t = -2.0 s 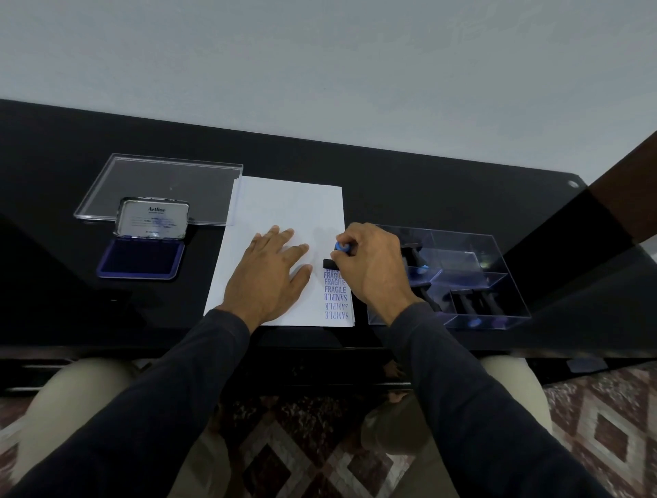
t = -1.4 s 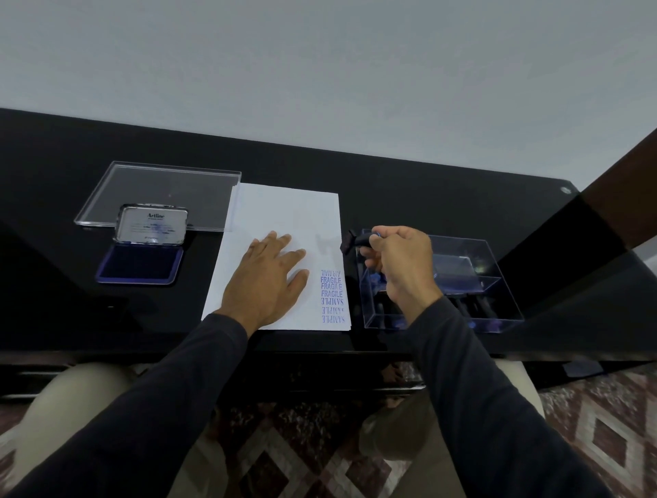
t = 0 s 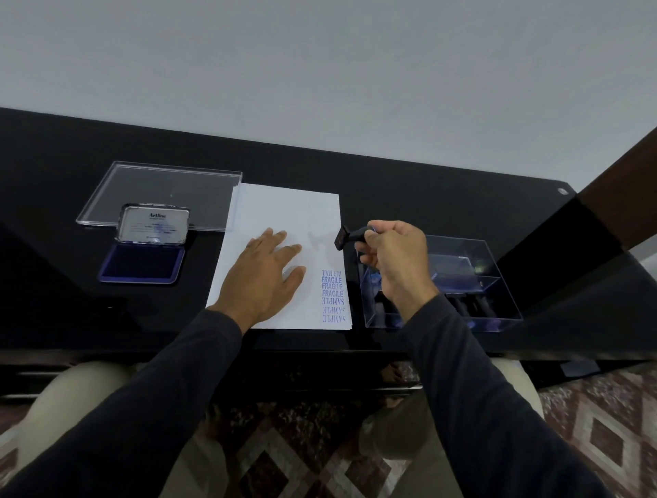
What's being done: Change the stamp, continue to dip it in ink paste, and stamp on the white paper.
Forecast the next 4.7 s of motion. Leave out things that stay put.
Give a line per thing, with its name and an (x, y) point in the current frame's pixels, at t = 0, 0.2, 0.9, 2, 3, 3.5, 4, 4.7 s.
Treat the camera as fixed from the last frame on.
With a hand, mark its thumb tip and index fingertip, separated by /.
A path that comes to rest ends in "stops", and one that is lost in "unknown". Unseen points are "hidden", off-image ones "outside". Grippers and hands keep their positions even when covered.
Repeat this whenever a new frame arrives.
black rubber stamp with blue cap: (351, 236) (329, 233) (168, 236) (132, 253) stops
left hand: (302, 264)/(296, 242) (282, 261)/(274, 235) (129, 276)/(109, 246) (109, 282)/(92, 261) stops
right hand: (372, 236)/(370, 226) (350, 232)/(347, 223) (190, 227)/(188, 218) (130, 250)/(126, 239) (128, 243)/(121, 228) (124, 247)/(119, 232) stops

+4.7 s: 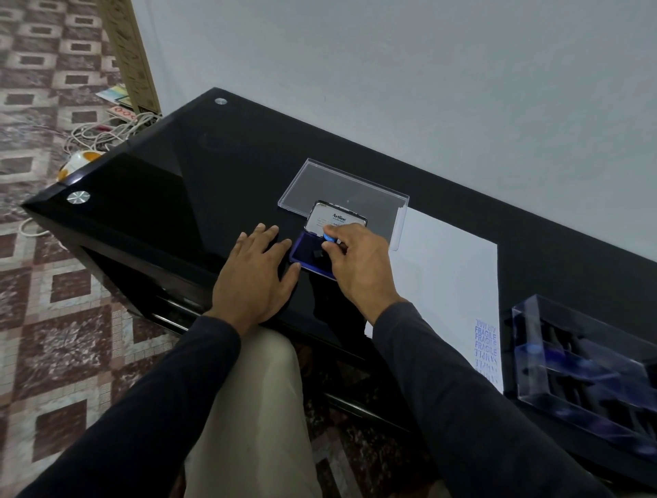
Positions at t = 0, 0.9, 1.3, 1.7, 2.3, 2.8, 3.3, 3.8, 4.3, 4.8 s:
black rubber stamp with blue cap: (330, 245) (330, 246) (340, 244) (412, 259) (516, 305) (507, 311) (505, 313) (503, 313) stops
left hand: (296, 265)/(285, 239) (296, 265)/(285, 240) (300, 262)/(289, 232) (367, 268)/(357, 240) (467, 307)/(462, 278) (467, 310)/(460, 285) (463, 311)/(455, 287) stops
right hand: (327, 242)/(328, 226) (328, 243)/(329, 227) (341, 242)/(344, 225) (417, 254)/(422, 239) (523, 298)/(527, 286) (512, 304)/(518, 290) (510, 305)/(513, 293) (507, 306)/(509, 295) (506, 306)/(509, 294) (502, 305)/(505, 294)

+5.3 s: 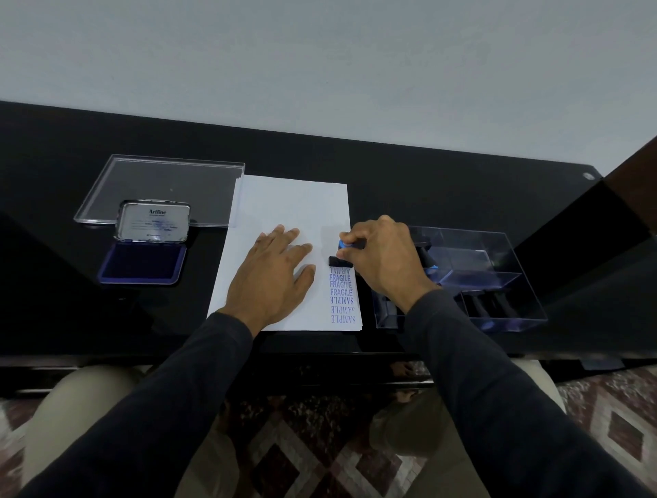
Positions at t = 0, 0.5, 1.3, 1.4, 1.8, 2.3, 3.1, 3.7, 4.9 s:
black rubber stamp with blue cap: (342, 256) (342, 255) (342, 255) (342, 255) (341, 254) (342, 254) (367, 231) (368, 231) (241, 219)
left hand: (311, 264)/(307, 243) (311, 264)/(306, 242) (311, 264)/(306, 242) (310, 263)/(306, 242) (311, 264)/(306, 242) (311, 263)/(306, 242) (311, 264)/(306, 243) (311, 263)/(306, 242) (187, 257)/(174, 228)
right hand: (342, 246)/(344, 240) (341, 245)/(343, 235) (342, 247)/(343, 238) (342, 249)/(343, 239) (341, 245)/(343, 233) (342, 246)/(343, 235) (389, 230)/(384, 221) (390, 233)/(385, 222) (265, 209)/(256, 197)

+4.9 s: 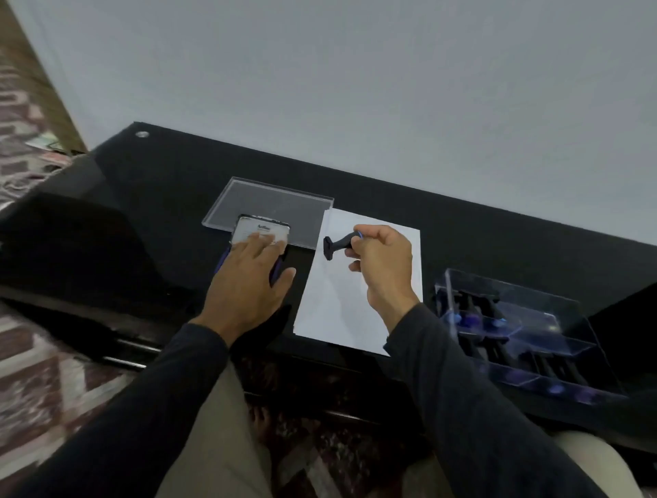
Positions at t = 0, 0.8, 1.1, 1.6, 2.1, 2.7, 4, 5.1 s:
black rubber stamp with blue cap: (340, 244) (244, 251) stops
left hand: (291, 268)/(282, 243) (220, 281)/(209, 257) (219, 280)/(210, 259) (220, 280)/(212, 259) (220, 280)/(211, 260) (221, 280)/(211, 257) stops
right hand: (362, 240)/(356, 229) (246, 248)/(242, 233) (246, 250)/(244, 236) (247, 258)/(246, 247) (246, 249)/(243, 235) stops

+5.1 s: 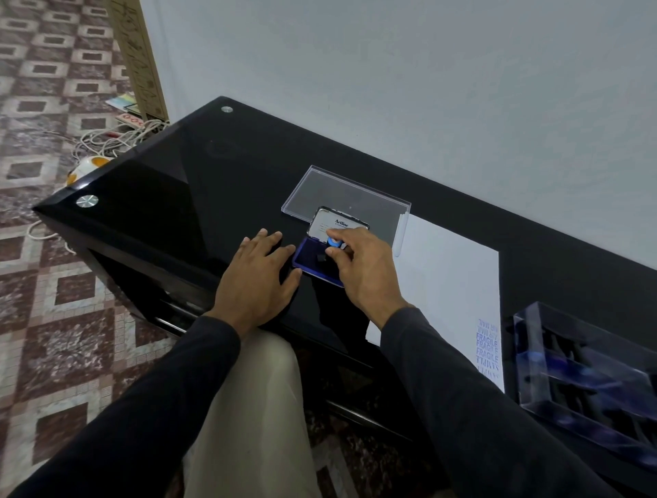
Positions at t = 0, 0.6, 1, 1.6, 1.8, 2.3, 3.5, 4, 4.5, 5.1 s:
black rubber stamp with blue cap: (333, 249) (428, 267) (504, 291) (506, 309) (502, 309) stops
left hand: (299, 269)/(291, 242) (388, 275)/(380, 247) (461, 294)/(451, 265) (469, 304)/(460, 280) (465, 304)/(455, 282) stops
right hand: (332, 246)/(332, 229) (435, 261)/(436, 246) (510, 286)/(511, 272) (509, 303)/(513, 288) (505, 304)/(508, 289) (504, 304)/(507, 291) (504, 306)/(503, 301) (508, 305)/(507, 305) (508, 304)/(502, 298) (506, 304)/(504, 305)

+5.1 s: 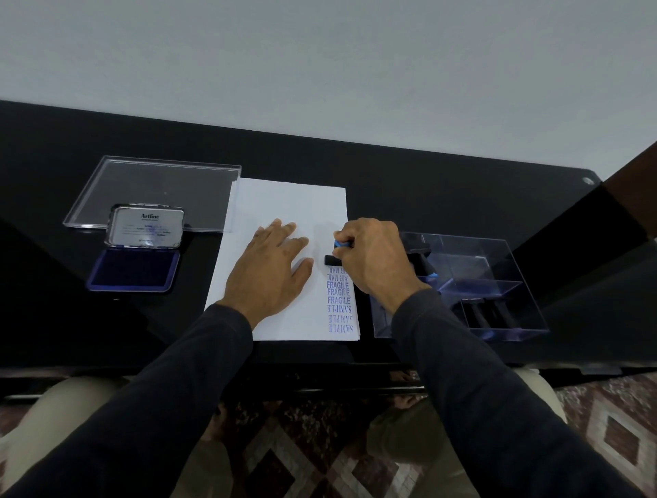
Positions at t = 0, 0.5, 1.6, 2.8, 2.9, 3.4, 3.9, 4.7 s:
black rubber stamp with blue cap: (338, 254) (338, 254) (337, 254) (356, 240) (357, 242) (387, 250) (480, 276) (471, 301)
left hand: (310, 257)/(301, 237) (309, 256)/(302, 236) (309, 258)/(302, 236) (309, 256)/(302, 235) (309, 256)/(302, 235) (328, 257)/(319, 230) (421, 272)/(414, 240) (448, 304)/(441, 276)
right hand: (342, 244)/(342, 245) (343, 245)/(340, 241) (341, 243)/(338, 237) (367, 232)/(370, 223) (369, 234)/(372, 225) (389, 243)/(394, 233) (487, 270)/(497, 262) (480, 315)/(479, 310)

